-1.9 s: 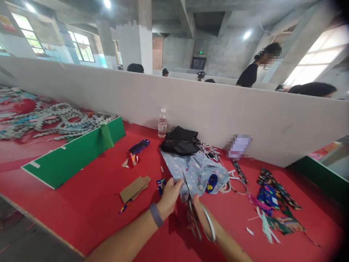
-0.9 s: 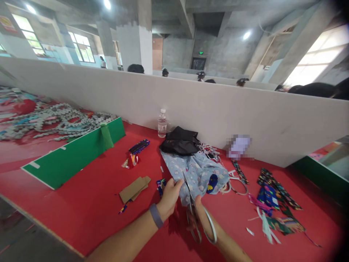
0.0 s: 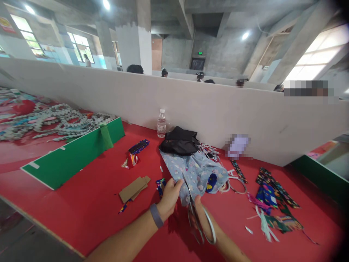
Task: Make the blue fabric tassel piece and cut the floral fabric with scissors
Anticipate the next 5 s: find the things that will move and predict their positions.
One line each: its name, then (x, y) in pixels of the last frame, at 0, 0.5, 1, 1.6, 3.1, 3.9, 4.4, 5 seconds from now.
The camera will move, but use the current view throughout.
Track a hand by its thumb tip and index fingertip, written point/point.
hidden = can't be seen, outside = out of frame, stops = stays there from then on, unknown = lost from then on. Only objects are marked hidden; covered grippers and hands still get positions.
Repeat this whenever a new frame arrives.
large metal scissors: (195, 210) (195, 211) (196, 211) (195, 212) (205, 217) stops
dark blue fabric tassel piece: (161, 186) (161, 186) (161, 186) (164, 194) (186, 199) (188, 200) stops
right hand: (199, 194)/(190, 214) (195, 194)/(187, 211) (194, 195)/(188, 212) (195, 195)/(188, 210) (198, 196)/(200, 222) (198, 196)/(204, 224) (199, 195)/(201, 222) (200, 194)/(203, 221)

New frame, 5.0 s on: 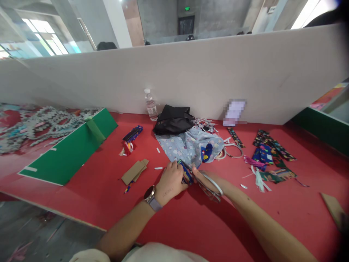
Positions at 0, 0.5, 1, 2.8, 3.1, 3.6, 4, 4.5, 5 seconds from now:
dark blue fabric tassel piece: (185, 172) (186, 174) (186, 174) (174, 182) stops
left hand: (187, 185)/(184, 174) (187, 187)/(184, 173) (187, 188)/(184, 173) (176, 160)/(176, 164) (182, 154)/(181, 157) (181, 157)/(182, 156) stops
right hand: (193, 166)/(198, 187) (193, 166)/(197, 186) (193, 166)/(204, 189) (198, 164)/(197, 184) (198, 163)/(192, 180) (198, 166)/(190, 180) (198, 165)/(189, 180) stops

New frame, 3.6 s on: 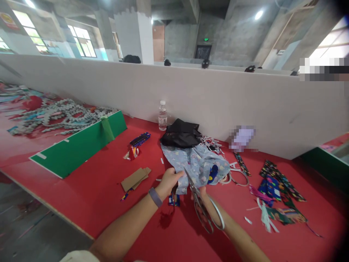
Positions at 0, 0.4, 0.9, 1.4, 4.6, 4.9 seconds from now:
large metal scissors: (200, 202) (199, 201) (199, 202) (199, 202) (206, 171) (203, 170)
light blue floral fabric: (194, 164) (194, 164) (194, 164) (194, 163) (188, 160) (187, 159)
right hand: (203, 186)/(192, 199) (203, 186)/(191, 200) (202, 188)/(191, 203) (202, 189)/(191, 203) (205, 165)/(211, 180) (203, 166)/(204, 178)

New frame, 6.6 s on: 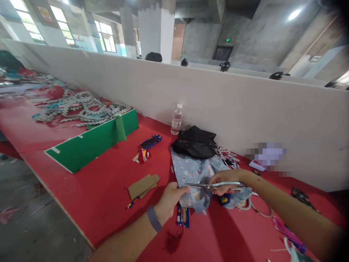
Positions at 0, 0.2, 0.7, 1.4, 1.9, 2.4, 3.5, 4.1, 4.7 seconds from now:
large metal scissors: (213, 186) (213, 187) (214, 187) (215, 187) (209, 185) (209, 185) (208, 185) (206, 186) (205, 184)
right hand: (219, 197)/(219, 194) (220, 198)/(219, 194) (221, 199)/(218, 195) (216, 195)/(215, 196) (211, 194)/(209, 194) (212, 197)/(210, 193) (214, 200)/(212, 193) (210, 198)/(209, 193) (208, 198)/(206, 192)

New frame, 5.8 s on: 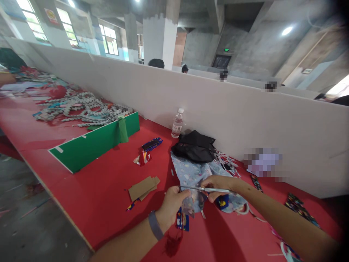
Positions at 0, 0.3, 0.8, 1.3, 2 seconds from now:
large metal scissors: (205, 189) (204, 189) (204, 189) (202, 188) (227, 220)
right hand: (210, 204)/(208, 198) (207, 202)/(206, 198) (207, 203)/(203, 198) (202, 200)/(200, 195) (230, 222)/(223, 207)

